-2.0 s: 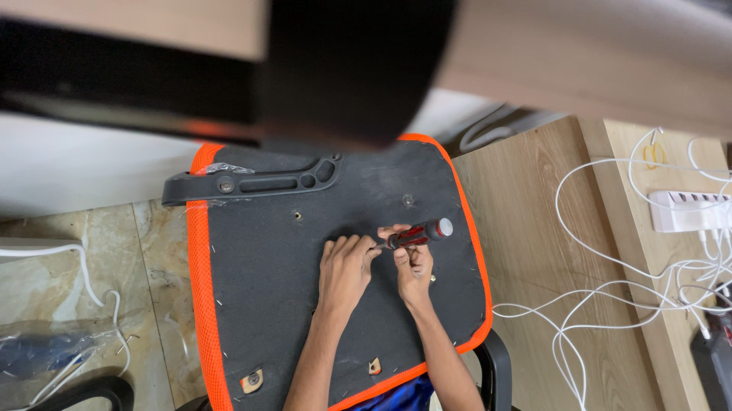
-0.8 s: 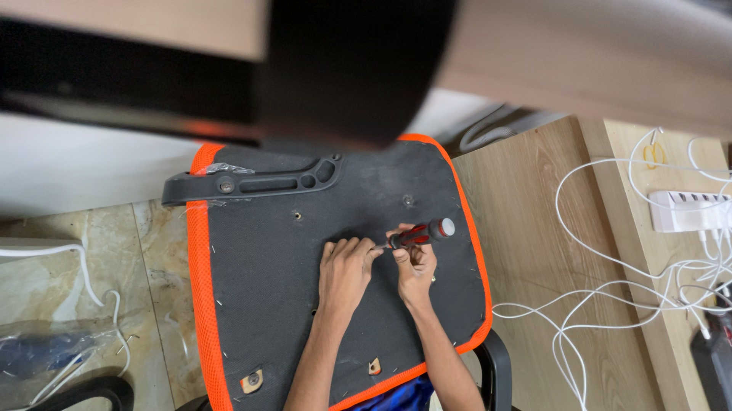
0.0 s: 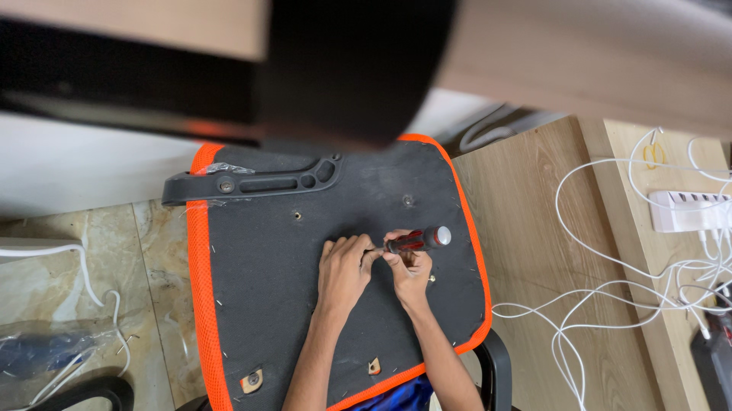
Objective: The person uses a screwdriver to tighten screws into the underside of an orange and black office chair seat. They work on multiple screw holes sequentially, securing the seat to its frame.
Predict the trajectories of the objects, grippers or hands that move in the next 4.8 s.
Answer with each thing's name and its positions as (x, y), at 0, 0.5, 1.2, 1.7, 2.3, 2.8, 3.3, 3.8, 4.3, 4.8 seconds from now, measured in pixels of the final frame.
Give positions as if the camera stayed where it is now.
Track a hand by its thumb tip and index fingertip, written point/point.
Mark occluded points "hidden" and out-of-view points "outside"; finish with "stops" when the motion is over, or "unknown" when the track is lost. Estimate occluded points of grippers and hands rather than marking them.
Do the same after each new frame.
right hand: (382, 251)/(389, 232) (391, 252)/(389, 235) (396, 250)/(396, 231) (396, 251)/(396, 233) (395, 251)/(392, 232) (391, 253)/(395, 230) (396, 247)/(400, 229) stops

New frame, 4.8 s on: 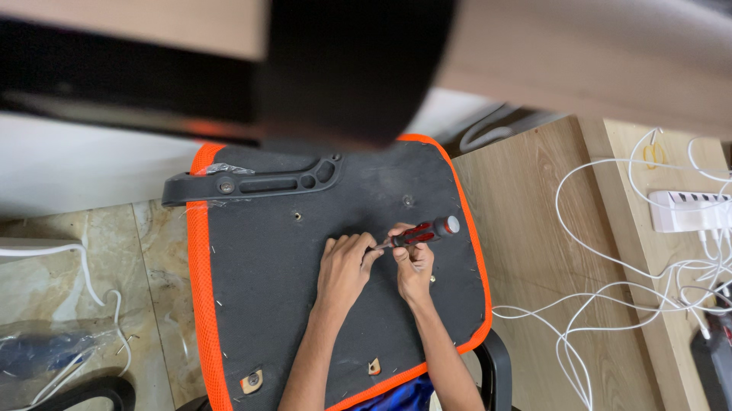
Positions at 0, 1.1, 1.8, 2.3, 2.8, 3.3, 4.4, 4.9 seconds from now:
red and black screwdriver: (419, 233) (414, 237) (420, 236) (415, 233) (411, 234) (416, 234) (408, 235) (403, 240)
left hand: (379, 252)/(371, 253) (379, 250)/(371, 254) (380, 251)/(376, 248) (379, 250)/(374, 251) (379, 251)/(378, 237) (379, 251)/(375, 252) (377, 251)/(370, 251) (374, 251)/(371, 244)

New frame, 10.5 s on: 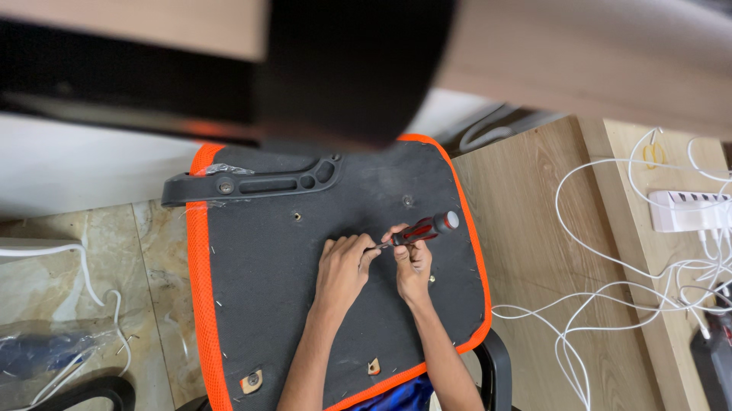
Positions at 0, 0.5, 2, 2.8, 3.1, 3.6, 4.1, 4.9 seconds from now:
red and black screwdriver: (419, 231) (417, 235) (430, 236) (471, 181) (489, 172) (482, 171) (464, 169) (467, 176)
small metal screw: hidden hidden hidden hidden hidden hidden (387, 220) (401, 216)
left hand: (375, 250)/(370, 251) (374, 250)/(367, 254) (376, 257)/(372, 251) (376, 227)/(385, 209) (370, 231)/(379, 217) (370, 223)/(378, 213) (385, 221)/(391, 213) (400, 218)/(400, 208)
right hand: (397, 246)/(393, 226) (382, 246)/(388, 228) (400, 251)/(404, 234) (445, 188)/(453, 173) (465, 181)/(468, 168) (459, 180)/(462, 166) (439, 178)/(445, 164) (443, 182)/(439, 169)

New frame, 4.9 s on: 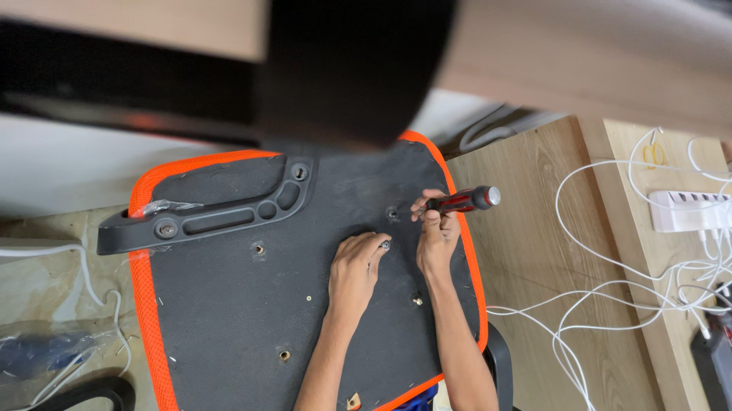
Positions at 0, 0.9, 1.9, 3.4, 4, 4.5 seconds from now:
red and black screwdriver: (455, 202) (437, 203) (437, 198) (432, 193) (435, 193) (428, 196)
small metal screw: (385, 244) (381, 240) (373, 237) stops
left hand: (384, 247)/(384, 236) (380, 243)/(381, 230) (373, 242)/(374, 227) stops
right hand: (429, 210)/(426, 192) (427, 214)/(412, 204) (431, 209)/(413, 201) (418, 208)/(406, 188) stops

